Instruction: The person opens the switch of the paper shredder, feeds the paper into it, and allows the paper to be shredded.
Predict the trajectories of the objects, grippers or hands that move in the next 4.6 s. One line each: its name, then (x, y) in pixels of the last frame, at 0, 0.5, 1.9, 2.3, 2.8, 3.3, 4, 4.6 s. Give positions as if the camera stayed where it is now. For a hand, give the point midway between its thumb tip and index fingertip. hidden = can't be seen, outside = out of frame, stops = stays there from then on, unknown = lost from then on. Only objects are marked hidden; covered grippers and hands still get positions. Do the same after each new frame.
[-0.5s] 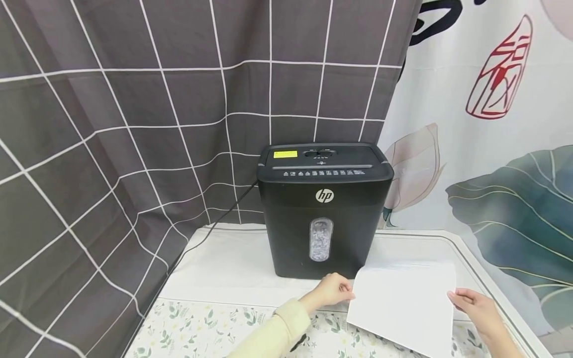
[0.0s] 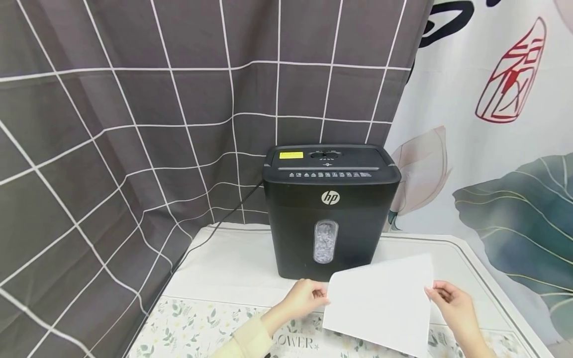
white printed paper sheet: (380, 300) (359, 298) (337, 189) (344, 129) (343, 86) (348, 148) (343, 160) (352, 169)
left hand: (332, 304) (312, 301) (276, 213) (284, 151) (288, 128) (283, 131) (284, 137) (291, 139)
right hand: (434, 292) (414, 280) (405, 196) (414, 138) (393, 123) (393, 123) (386, 135) (387, 140)

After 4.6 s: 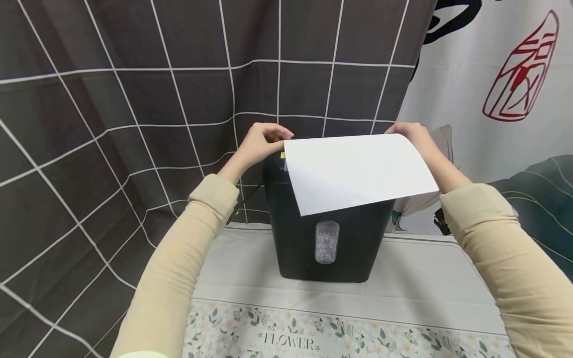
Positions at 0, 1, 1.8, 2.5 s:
white printed paper sheet: (354, 169) (342, 123) (341, 138) hidden
left hand: (292, 139) (295, 141) (295, 157) unknown

